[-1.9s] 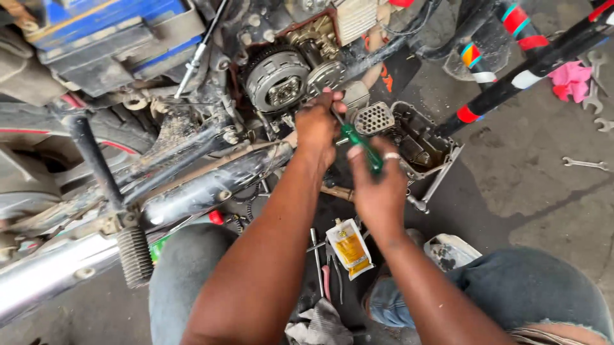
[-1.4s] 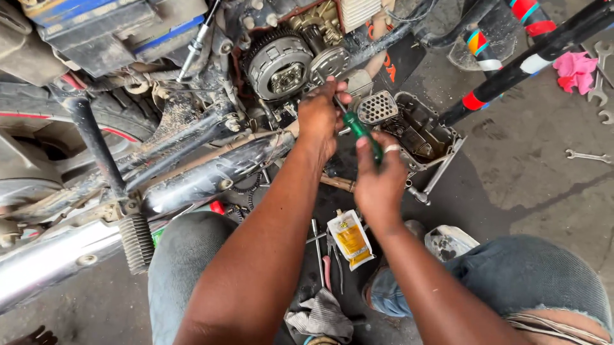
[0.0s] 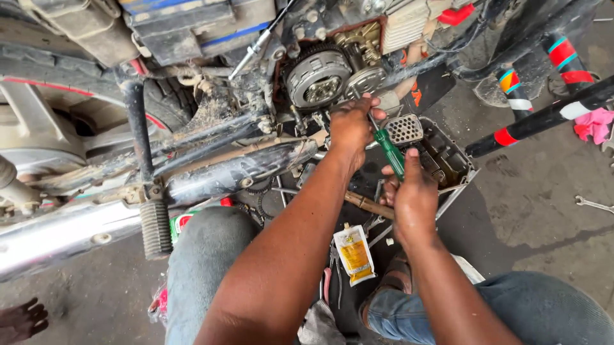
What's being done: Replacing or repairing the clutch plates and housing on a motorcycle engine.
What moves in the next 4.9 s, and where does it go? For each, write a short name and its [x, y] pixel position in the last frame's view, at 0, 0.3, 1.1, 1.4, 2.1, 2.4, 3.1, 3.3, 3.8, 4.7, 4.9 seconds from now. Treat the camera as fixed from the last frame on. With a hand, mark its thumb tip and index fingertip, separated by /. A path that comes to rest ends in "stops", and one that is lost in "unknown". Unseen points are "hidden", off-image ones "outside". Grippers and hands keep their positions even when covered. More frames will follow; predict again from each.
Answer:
green-handled screwdriver: [383, 139] [380, 140] [377, 141] [379, 142] [398, 131] [415, 150] [404, 156] [403, 153] [395, 152] [384, 152] [381, 148]
left hand: [366, 97]/[374, 102] [364, 99]/[372, 104] [363, 100]/[372, 114] [366, 105]/[376, 114] [366, 115]/[370, 116] [374, 113]/[379, 115] [365, 104]/[375, 110] [365, 105]/[376, 109] [363, 105]/[374, 106] [369, 114]/[376, 118] [368, 111]/[374, 115]
right hand: [408, 153]/[388, 170] [402, 156]/[384, 174] [394, 154]/[379, 162] [388, 154]/[390, 157] [409, 137]/[400, 151] [434, 158]/[427, 171] [414, 166]/[425, 159] [412, 165]/[423, 159] [409, 162]/[405, 167] [396, 165]/[393, 172] [401, 169]/[383, 183]

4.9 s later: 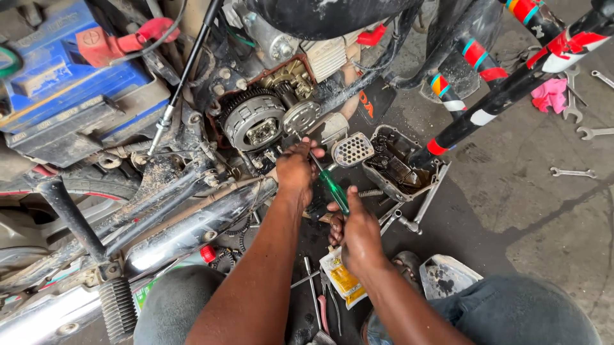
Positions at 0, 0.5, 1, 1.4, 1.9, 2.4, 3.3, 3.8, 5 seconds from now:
green-handled screwdriver: [324, 175] [326, 172] [326, 172] [328, 174] [329, 171] [329, 178] [330, 182] [329, 179] [361, 179]
left hand: [304, 141]/[311, 143] [305, 136]/[314, 139] [304, 135]/[313, 137] [303, 134]/[313, 136] [344, 166]/[339, 175] [339, 159]/[336, 177] [345, 167]/[332, 182] [339, 165]/[330, 174] [314, 128]/[321, 127]
right hand: [345, 193]/[334, 209] [352, 198]/[348, 203] [353, 203]/[350, 205] [352, 202]/[345, 210] [362, 192]/[345, 208] [345, 197]/[350, 194] [337, 202]/[346, 196] [347, 194]/[341, 200] [363, 190]/[374, 196]

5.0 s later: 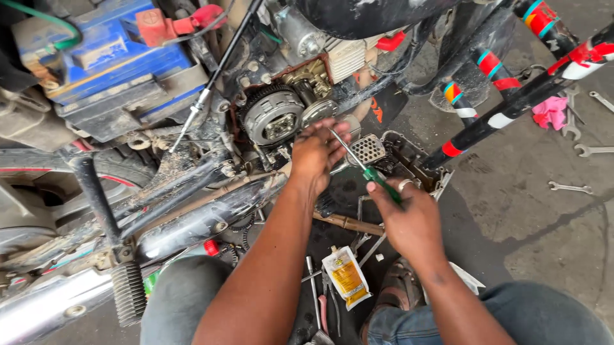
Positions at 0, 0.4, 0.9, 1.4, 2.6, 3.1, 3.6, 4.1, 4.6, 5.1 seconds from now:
green-handled screwdriver: [369, 173] [378, 165] [376, 162] [361, 159] [369, 149] [366, 152] [366, 147] [366, 151] [364, 150] [373, 145]
left hand: [327, 123]/[333, 123] [334, 113]/[345, 118] [335, 108]/[344, 117] [330, 110]/[343, 113] [379, 139]/[379, 143] [377, 145]/[373, 149] [378, 146]/[376, 147] [379, 140]/[374, 141] [376, 139]/[371, 140] [345, 139]/[348, 136]
right hand: [372, 183]/[381, 190] [382, 177]/[395, 178] [382, 172]/[391, 177] [361, 170]/[373, 172] [410, 170]/[381, 192] [397, 174]/[382, 186] [394, 177]/[383, 184] [395, 172]/[379, 192] [372, 173]/[385, 163] [390, 155]/[386, 162]

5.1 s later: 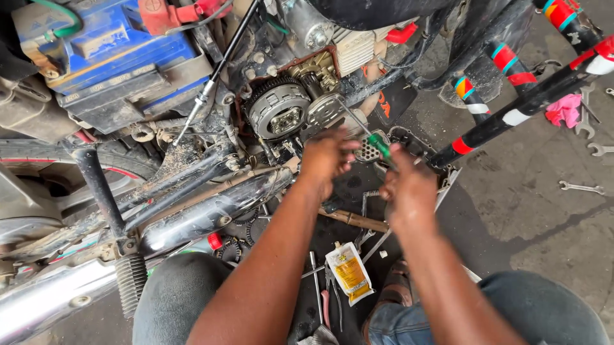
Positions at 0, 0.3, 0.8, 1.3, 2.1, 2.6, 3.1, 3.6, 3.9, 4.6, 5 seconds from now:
green-handled screwdriver: [374, 140] [373, 137] [380, 159] [386, 157] [381, 158] [376, 156] [365, 154] [356, 154] [366, 154] stops
left hand: [345, 134]/[349, 132] [337, 142]/[338, 132] [338, 123]/[347, 118] [338, 119]/[347, 115] [337, 118]/[346, 114] [339, 116]/[351, 114] [335, 118]/[349, 117] [353, 134]/[358, 135] [365, 138]/[365, 143] [373, 145]/[370, 143] [376, 144]/[369, 148]
right hand: [391, 150]/[387, 157] [384, 152]/[386, 151] [391, 173]/[398, 164] [391, 173]/[400, 161] [392, 169]/[392, 166] [385, 169]/[391, 163] [371, 167]/[380, 159] [377, 167]/[367, 178] [392, 172]/[376, 186] [389, 177]/[376, 187] [380, 180]/[384, 177]

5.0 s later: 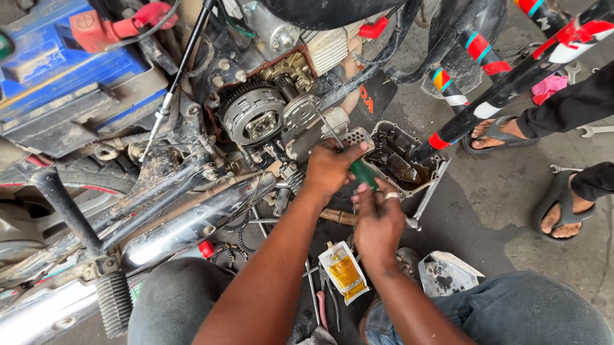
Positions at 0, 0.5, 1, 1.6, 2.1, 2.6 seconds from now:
green-handled screwdriver: [351, 161] [352, 158] [350, 161] [358, 156] [344, 157] [327, 210]
grey cloth rag: [318, 337] [318, 337] [318, 337] [318, 337] [318, 337] outside
left hand: [360, 146]/[355, 149] [358, 144]/[356, 149] [356, 147]/[355, 146] [355, 146]/[350, 146] [348, 149]/[346, 148] [326, 228]/[328, 218]
right hand: [365, 184]/[371, 180] [369, 181]/[372, 176] [369, 180]/[361, 189] [373, 168]/[369, 175] [360, 173]/[352, 188] [327, 344]/[317, 338]

